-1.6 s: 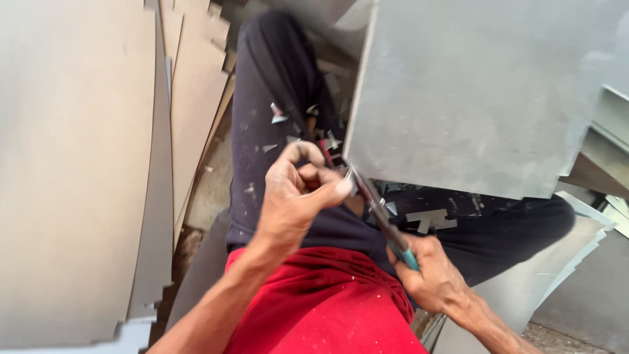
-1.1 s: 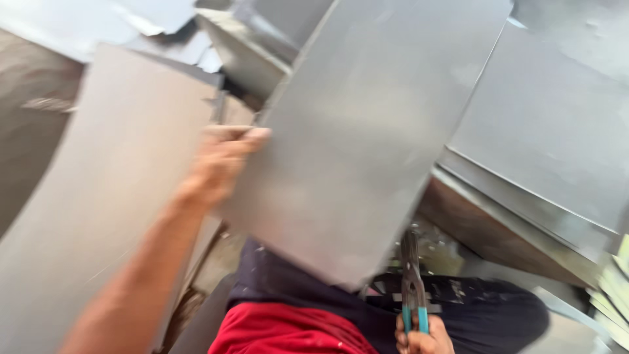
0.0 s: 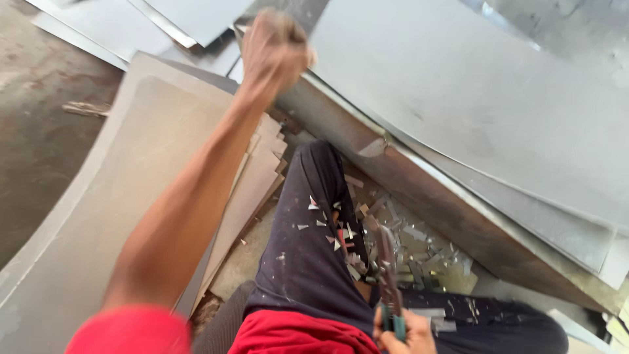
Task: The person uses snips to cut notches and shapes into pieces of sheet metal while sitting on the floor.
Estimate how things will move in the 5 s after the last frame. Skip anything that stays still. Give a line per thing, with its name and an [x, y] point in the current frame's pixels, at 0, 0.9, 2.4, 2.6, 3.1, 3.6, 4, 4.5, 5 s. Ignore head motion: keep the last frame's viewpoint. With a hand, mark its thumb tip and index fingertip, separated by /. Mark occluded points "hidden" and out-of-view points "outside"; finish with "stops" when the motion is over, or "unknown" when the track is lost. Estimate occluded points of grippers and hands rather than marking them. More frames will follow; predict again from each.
teal-handled tin snips: [388, 283] [386, 243] [430, 325] [430, 321] outside [458, 350] [426, 350] [401, 295] [401, 288]
smooth grey metal sheet: [472, 103] [452, 158] [512, 256] [509, 253] [434, 195] [433, 206] [427, 196] [459, 191] [457, 194]
left hand: [294, 57]/[295, 62] [324, 215]/[292, 207] [427, 244]/[428, 244] [441, 206]/[413, 223] [485, 285]/[476, 289] [500, 296]/[495, 294] [475, 271]/[468, 269] [394, 244]/[395, 203] [388, 237]/[392, 204]
right hand: [389, 330]/[378, 320] [418, 285]/[413, 282] outside outside outside outside outside outside/[385, 308] [401, 340]/[388, 319]

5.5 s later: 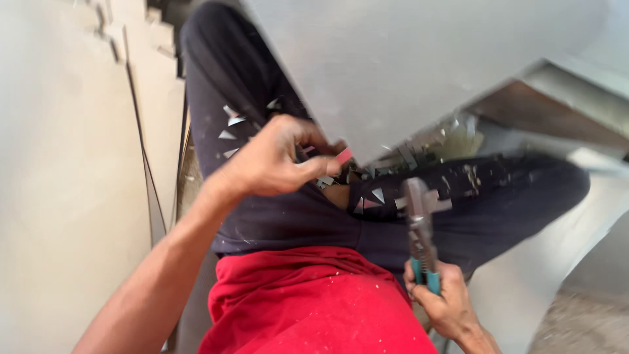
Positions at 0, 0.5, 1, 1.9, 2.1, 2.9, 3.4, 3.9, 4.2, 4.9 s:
teal-handled tin snips: [421, 238] [450, 227] [460, 218] [455, 238] [450, 231] [355, 196] [364, 200] [420, 214] [426, 209] [426, 199]
smooth grey metal sheet: [413, 54] [451, 52] [443, 58] [404, 14] [443, 2] [398, 31] [405, 48] [331, 73] [333, 82] [321, 78]
left hand: [333, 161]/[334, 152] [497, 168]/[493, 165] [499, 174]/[490, 167] [344, 81]/[383, 74] [488, 158]/[479, 128] [303, 143]/[305, 133] [262, 81]/[255, 137] [427, 145]/[428, 143] [426, 149]/[428, 142] [410, 167]/[412, 158]
right hand: [416, 286]/[409, 280] [420, 270]/[416, 226] [433, 250]/[425, 246] [433, 276]/[425, 269] [429, 277]/[421, 269] [362, 257]/[345, 236] [378, 248]/[377, 248] [402, 281]/[389, 228] [402, 271]/[392, 219] [397, 234]/[388, 222]

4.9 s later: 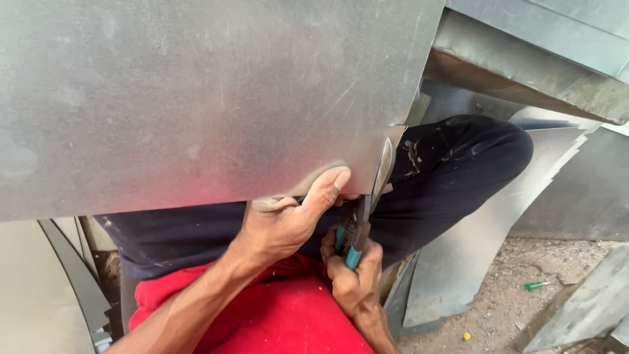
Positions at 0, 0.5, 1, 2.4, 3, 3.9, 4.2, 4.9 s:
teal-handled tin snips: [366, 208] [352, 206] [278, 206] [295, 195] [303, 182] [368, 237] [404, 250] [389, 222]
smooth grey metal sheet: [206, 98] [200, 83] [170, 53] [206, 68] [222, 66] [234, 28] [225, 11] [278, 87]
left hand: [334, 185]/[337, 171] [257, 186]/[256, 182] [115, 188]/[94, 145] [213, 169]/[210, 164] [215, 179]/[206, 140] [243, 142]/[228, 120] [196, 113]/[222, 113] [380, 175]/[389, 168]
right hand: [336, 253]/[327, 239] [364, 250]/[364, 236] [311, 278]/[283, 237] [309, 277]/[287, 222] [306, 244]/[302, 236] [366, 284]/[354, 275] [377, 287]/[369, 269] [369, 282]/[361, 255]

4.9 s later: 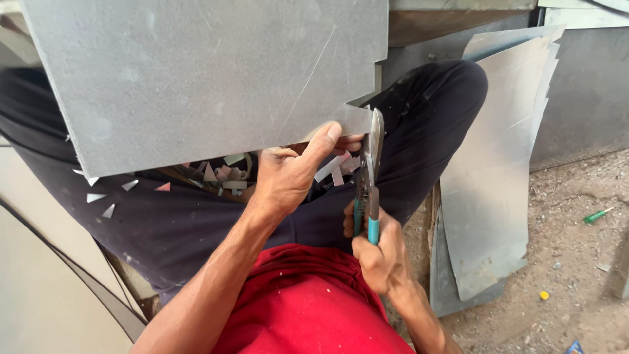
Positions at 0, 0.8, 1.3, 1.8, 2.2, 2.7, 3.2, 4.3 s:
teal-handled tin snips: [369, 182] [366, 190] [361, 213] [281, 206] [347, 198] [251, 195] [176, 280] [248, 190]
smooth grey metal sheet: [211, 74] [235, 82] [302, 56] [365, 31] outside [112, 145] outside outside
left hand: [334, 132]/[346, 126] [334, 129]/[343, 125] [146, 175]/[148, 166] [201, 187]/[164, 191] [184, 97]/[202, 98] outside outside [49, 203]/[46, 186]
right hand: [363, 244]/[352, 221] [361, 243]/[356, 236] [364, 268]/[345, 244] [310, 261]/[299, 251] [355, 230]/[352, 229] [288, 238]/[269, 233] [217, 301]/[217, 302] [293, 237]/[266, 215]

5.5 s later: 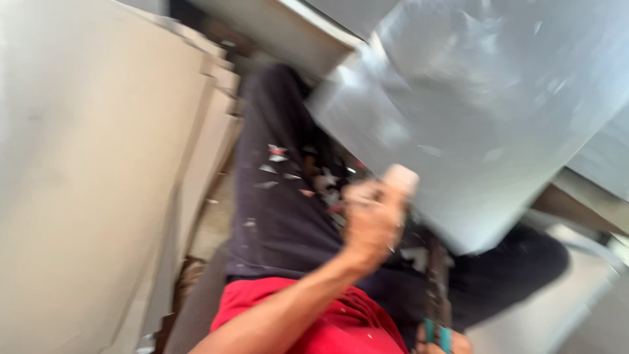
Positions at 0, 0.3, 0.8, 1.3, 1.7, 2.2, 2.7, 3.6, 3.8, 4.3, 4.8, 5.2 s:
teal-handled tin snips: [436, 295] [410, 280] [408, 248] [415, 248] [424, 247] [448, 285] [458, 291] [410, 293] [424, 288] [407, 235] [404, 236] [445, 281]
shiny metal sheet with crinkled edge: [482, 108] [506, 135] [493, 142] [486, 150] [483, 155] [499, 153] [482, 159] [472, 154] [467, 131] [438, 120] [438, 123] [456, 124]
left hand: [405, 168]/[398, 195] [405, 178]/[405, 187] [385, 162]/[391, 167] [383, 154]/[392, 163] [392, 156]/[391, 165] [451, 171]/[444, 194] [511, 241]/[503, 235] [465, 200]/[458, 190] [401, 183]/[395, 154] [384, 193]/[377, 151] [369, 188]/[368, 151] [396, 177]/[391, 167]
right hand: [419, 332]/[421, 323] [408, 342]/[392, 306] [403, 309]/[387, 282] [409, 314]/[395, 283] [428, 296]/[424, 291] [427, 335]/[421, 301] [431, 326]/[420, 303] [396, 347]/[379, 323] [429, 347]/[405, 295] [415, 303]/[389, 246] [409, 291]/[400, 276] [424, 322]/[414, 315]

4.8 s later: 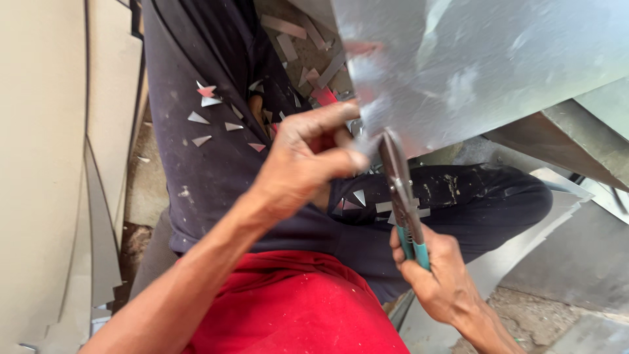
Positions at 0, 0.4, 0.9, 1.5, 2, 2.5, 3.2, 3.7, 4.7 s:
teal-handled tin snips: [404, 202] [444, 245] [453, 233] [440, 226] [438, 229] [436, 257] [358, 186] [358, 188] [419, 238]
shiny metal sheet with crinkled edge: [472, 59] [492, 60] [516, 63] [481, 35] [449, 14] outside [495, 48] [475, 56] [432, 71]
left hand: [367, 156]/[366, 101] [403, 138]/[396, 122] [532, 193]/[522, 184] [492, 172]/[475, 150] [476, 195]/[461, 181] [519, 233]/[517, 191] [330, 108]/[338, 106] [334, 103]/[342, 101] [467, 176]/[463, 175]
right hand: [408, 265]/[397, 247] [419, 288]/[409, 280] [415, 262]/[416, 222] [437, 274]/[446, 265] [414, 267]/[407, 262] [406, 283]/[402, 270] [350, 251]/[332, 221] [352, 249]/[339, 232] [399, 289]/[387, 235]

